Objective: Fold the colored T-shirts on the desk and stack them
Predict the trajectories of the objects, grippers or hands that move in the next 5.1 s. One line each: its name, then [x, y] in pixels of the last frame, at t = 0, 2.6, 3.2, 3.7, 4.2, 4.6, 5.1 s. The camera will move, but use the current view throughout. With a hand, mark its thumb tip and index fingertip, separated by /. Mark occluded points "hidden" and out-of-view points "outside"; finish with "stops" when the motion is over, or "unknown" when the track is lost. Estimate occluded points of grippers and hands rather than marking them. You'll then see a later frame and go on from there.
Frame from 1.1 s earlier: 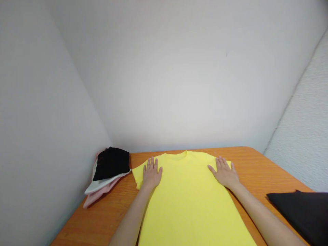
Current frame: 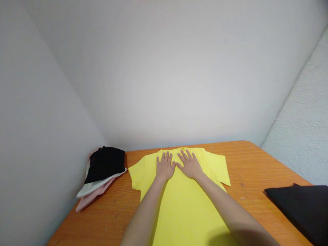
yellow T-shirt: [183, 195] [167, 241] outside outside outside outside [169, 213]
left hand: [174, 161]/[172, 154] outside outside outside outside outside [132, 175]/[134, 177]
right hand: [176, 163]/[178, 154] [148, 154]/[152, 153] [150, 177]/[150, 176] outside unknown

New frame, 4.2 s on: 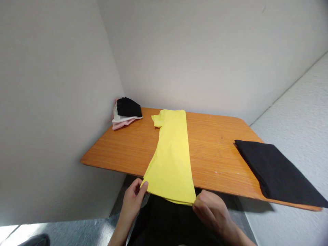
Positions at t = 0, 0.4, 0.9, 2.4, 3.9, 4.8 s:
yellow T-shirt: [172, 156] [170, 153] [170, 142] [176, 133] [170, 143] [172, 153]
left hand: [147, 182]/[144, 192] [139, 175]/[135, 183] [150, 117]/[150, 119] [172, 116]/[171, 116] [175, 126]/[174, 121] [142, 186]/[155, 176]
right hand: [196, 205]/[197, 214] [189, 159]/[187, 158] [159, 125]/[164, 117] [151, 143]/[157, 131] [162, 107]/[164, 108] [205, 190]/[195, 182]

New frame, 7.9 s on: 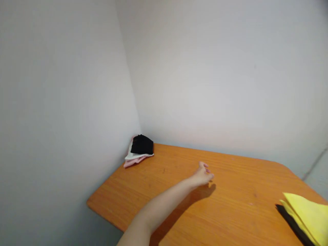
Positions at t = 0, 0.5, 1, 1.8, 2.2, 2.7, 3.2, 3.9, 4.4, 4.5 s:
black T-shirt with heart print: [142, 145] [141, 143] [181, 210] [172, 210] [167, 221] outside outside [191, 193] stops

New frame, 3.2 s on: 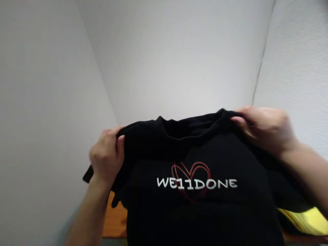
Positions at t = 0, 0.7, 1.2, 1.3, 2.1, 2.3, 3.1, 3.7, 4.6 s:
black T-shirt with heart print: [195, 191] [183, 178] [182, 176] [182, 177] [169, 180] [166, 185] [171, 182] [172, 185] [171, 175]
left hand: [123, 138]/[123, 127] [166, 172]/[164, 164] [221, 210]/[217, 196] [225, 209]/[221, 205] [176, 198]/[174, 196] [150, 207]/[150, 207] [166, 216]/[166, 209] [138, 167]/[137, 169] [164, 155]/[164, 155]
right hand: [220, 121]/[219, 120] [192, 167]/[193, 158] [200, 148]/[202, 147] [201, 150]/[203, 150] [181, 138]/[182, 136] [157, 147]/[158, 145] [159, 156]/[162, 156] [155, 167]/[155, 167] [158, 210]/[158, 185]

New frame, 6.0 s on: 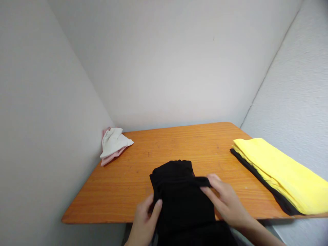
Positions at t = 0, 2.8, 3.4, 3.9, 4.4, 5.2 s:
black T-shirt with heart print: [180, 198] [326, 179] stops
white T-shirt: [114, 141] [174, 173] [169, 179] [175, 183] [193, 196] outside
left hand: [161, 202]/[163, 202] [146, 186]/[159, 180] [201, 187]/[194, 191] [191, 189]/[191, 190] [148, 190]/[148, 185] outside
right hand: [202, 186]/[201, 191] [214, 182]/[211, 173] [196, 186]/[194, 188] [196, 192]/[200, 196] [232, 184]/[232, 186] unknown

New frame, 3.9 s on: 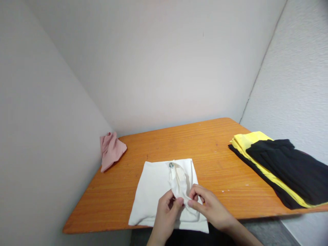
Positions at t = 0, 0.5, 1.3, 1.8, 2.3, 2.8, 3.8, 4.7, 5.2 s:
white T-shirt: [167, 191] [186, 221] hidden outside [185, 195] [184, 168] [193, 181] [166, 188] [171, 194]
left hand: [182, 196]/[183, 196] [134, 206]/[135, 199] outside unknown
right hand: [187, 199]/[193, 202] [221, 185]/[222, 187] unknown

